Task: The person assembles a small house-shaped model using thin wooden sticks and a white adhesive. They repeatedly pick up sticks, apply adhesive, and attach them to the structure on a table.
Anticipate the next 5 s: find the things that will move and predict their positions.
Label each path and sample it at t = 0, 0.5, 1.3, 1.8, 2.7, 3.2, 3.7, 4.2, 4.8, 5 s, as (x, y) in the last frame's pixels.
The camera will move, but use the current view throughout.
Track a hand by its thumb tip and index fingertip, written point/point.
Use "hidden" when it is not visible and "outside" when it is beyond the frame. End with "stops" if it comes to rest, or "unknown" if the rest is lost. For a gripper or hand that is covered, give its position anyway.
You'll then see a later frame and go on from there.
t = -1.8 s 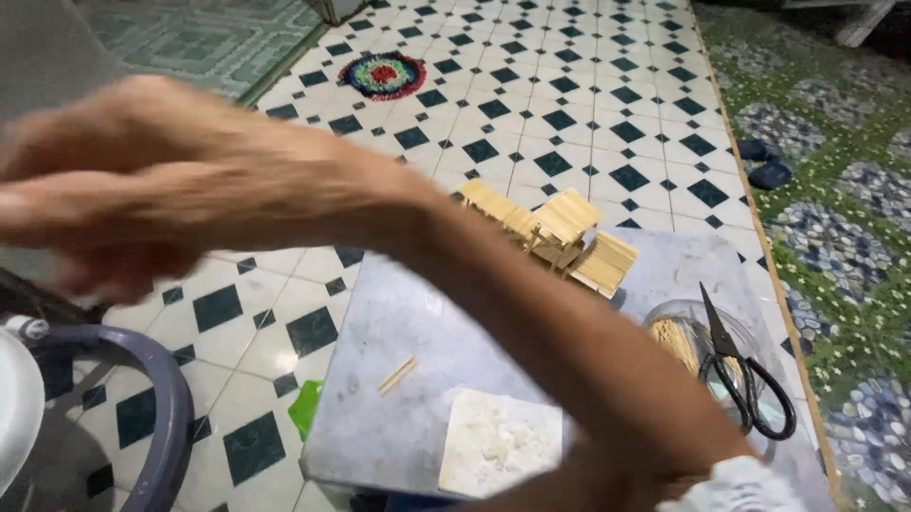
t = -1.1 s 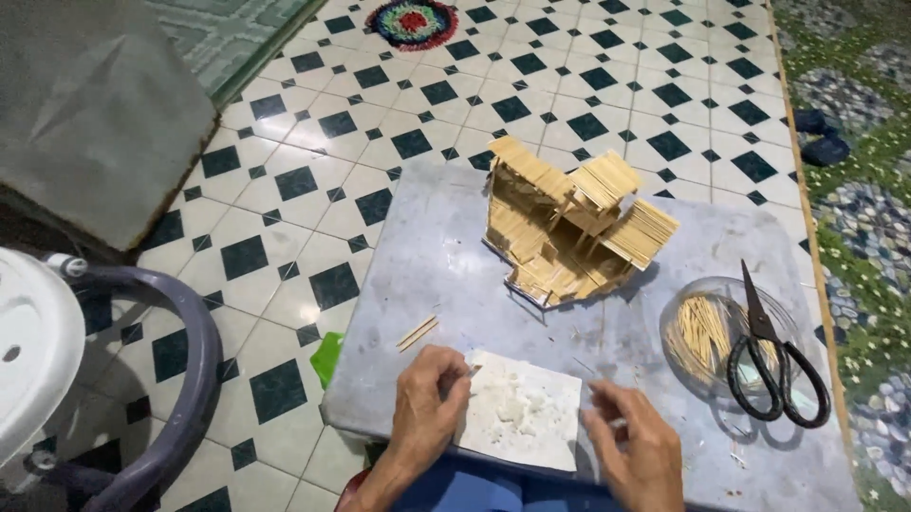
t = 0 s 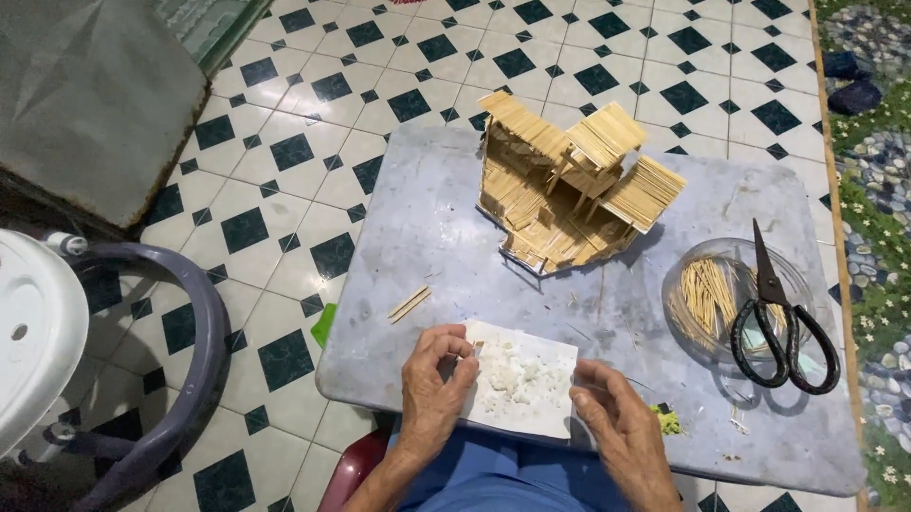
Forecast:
white paper square with adhesive lumps: (518, 380) (516, 380) (507, 378) (509, 379) (504, 376) (497, 373) (509, 365) (520, 367) (498, 361) (498, 361)
small pale strip with wooden tip: (475, 350) (477, 347) (485, 336) (487, 338) (488, 335) (484, 333) (488, 333) (491, 329) (476, 325) (482, 326)
left hand: (472, 364)/(473, 362) (471, 357)/(475, 354) (475, 348)/(476, 343) (474, 349)/(477, 347) (477, 349)/(476, 344) (474, 342)/(475, 338) (476, 342)/(475, 334) (478, 343)/(477, 333) (466, 334)/(471, 328) (475, 338)/(478, 336)
right hand: (578, 394)/(575, 368) (553, 381)/(555, 367) (539, 371)/(539, 358) (542, 372)/(543, 366) (530, 379)/(527, 367) (526, 380)/(528, 373) (538, 376)/(538, 380) (568, 380)/(560, 371) (535, 364)/(543, 351) (532, 359)/(536, 349)

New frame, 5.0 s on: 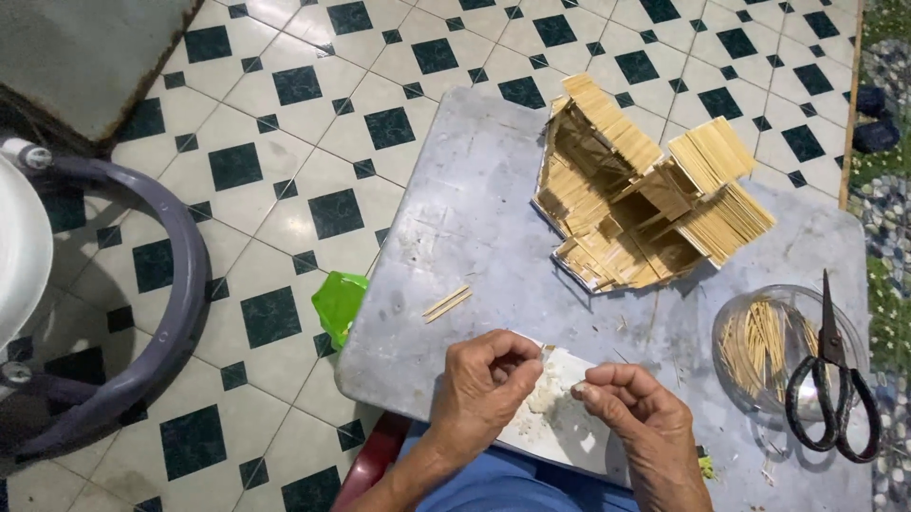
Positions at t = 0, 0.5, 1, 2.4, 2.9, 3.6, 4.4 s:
small pale strip with wooden tip: (545, 354) (561, 367) (569, 372) (585, 377) stops
left hand: (535, 366)/(538, 364) (563, 381)/(555, 383) (569, 386)/(561, 388) (576, 385)/(575, 383) (575, 389)/(574, 387) (581, 388)/(576, 394) (584, 388)/(578, 398)

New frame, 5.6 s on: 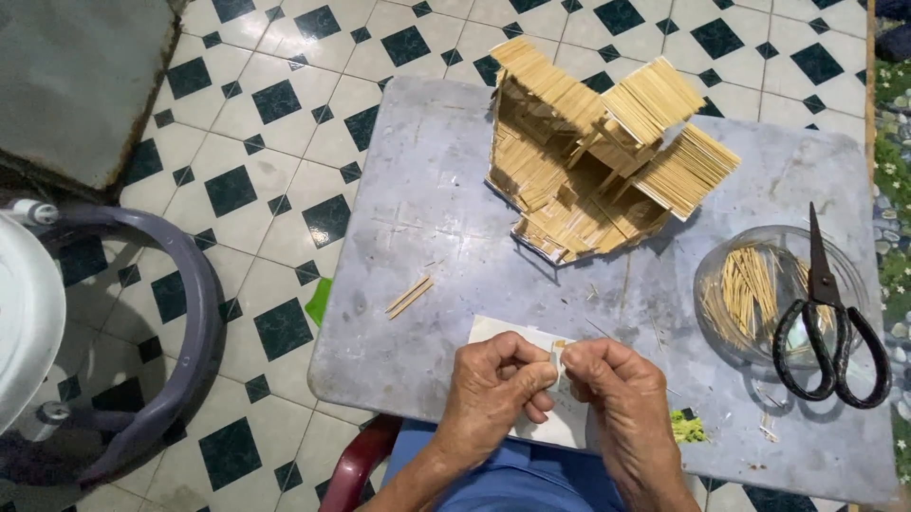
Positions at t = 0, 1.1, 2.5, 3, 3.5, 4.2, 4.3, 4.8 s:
left hand: (556, 367)/(547, 375) (566, 383)/(554, 391) (577, 373)/(570, 375) (564, 374)/(555, 391) (561, 367)/(555, 385) (556, 363)/(555, 376) (552, 360)/(551, 373) (559, 381)/(557, 394)
right hand: (571, 354)/(571, 364) (574, 360)/(577, 371) (578, 365)/(581, 381) (574, 371)/(572, 379) (569, 378)/(570, 386) (564, 388)/(569, 399) (563, 394)/(567, 402) (574, 385)/(578, 388)

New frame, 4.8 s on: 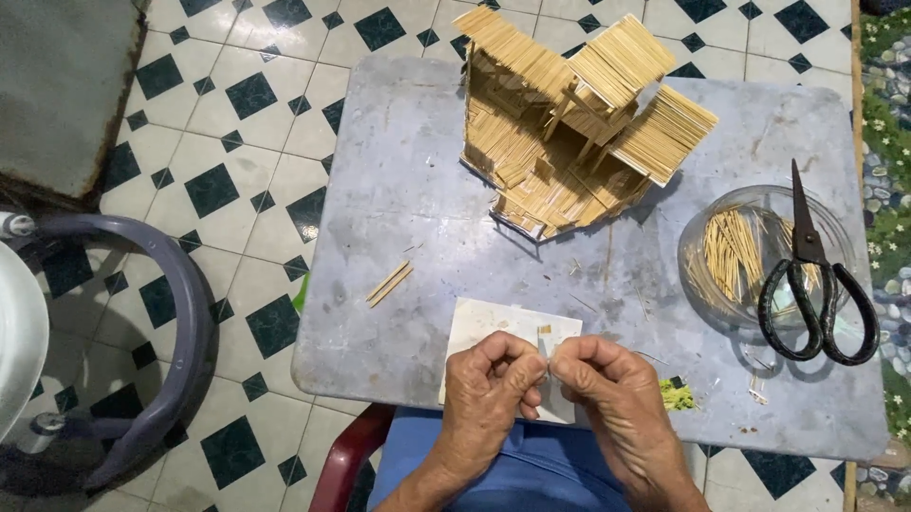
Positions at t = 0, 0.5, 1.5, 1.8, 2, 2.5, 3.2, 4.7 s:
small pale strip with wooden tip: (544, 343) (549, 351) (558, 357) (557, 358) (557, 355) (487, 327) (473, 311) (467, 321)
left hand: (541, 356)/(540, 370) (546, 366)/(542, 383) (552, 372)/(549, 389) (553, 369)/(549, 386) (555, 366)/(548, 383) (489, 344)/(488, 356) (469, 325)/(466, 335) (463, 335)/(459, 347)
right hand: (559, 360)/(563, 363) (562, 361)/(564, 368) (567, 355)/(565, 362) (569, 361)/(569, 373) (569, 365)/(569, 375) (571, 360)/(575, 357) (549, 374)/(545, 361) (548, 389)/(561, 391)

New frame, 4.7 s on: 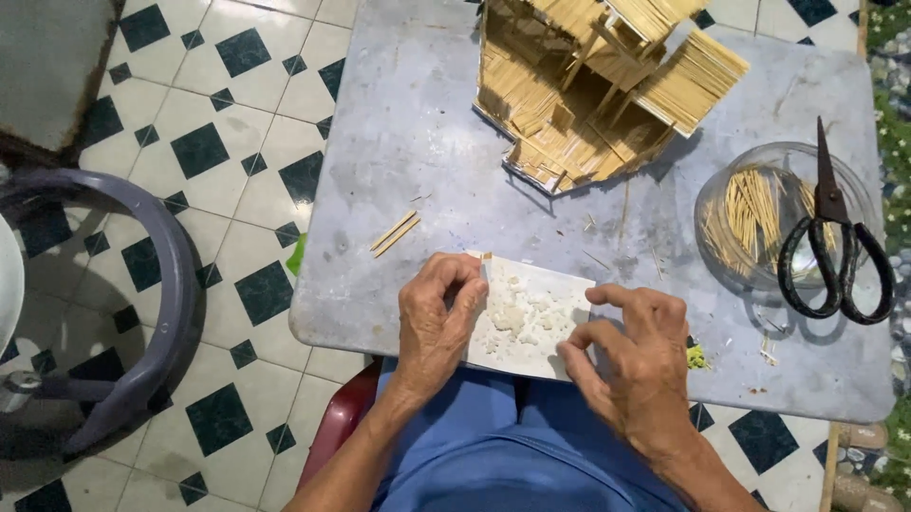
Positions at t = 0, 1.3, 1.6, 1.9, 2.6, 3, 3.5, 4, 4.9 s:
white paper square with adhesive lumps: (527, 316) (533, 310) (538, 305) stops
small pale strip with wooden tip: (484, 266) (478, 259) (481, 259) (480, 269) (504, 292) stops
left hand: (479, 280)/(475, 294) (474, 276)/(471, 289) (476, 275)/(472, 288) (478, 282)/(473, 298) (500, 305)/(495, 324) stops
right hand: (563, 343)/(579, 344) (536, 312)/(539, 310) (554, 307)/(544, 303) (555, 308)/(556, 293) (581, 307)/(573, 301) (575, 307)/(589, 308) (575, 302)/(578, 304) (559, 317)/(562, 309) (596, 318)/(586, 306)

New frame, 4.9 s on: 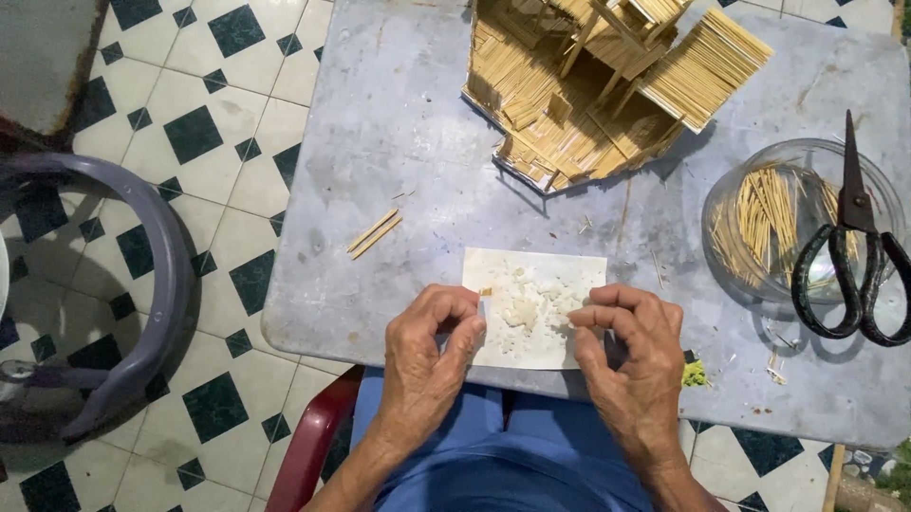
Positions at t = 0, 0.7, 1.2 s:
right hand: (584, 333)/(573, 319) (618, 301)/(588, 276) (627, 322)/(605, 294)

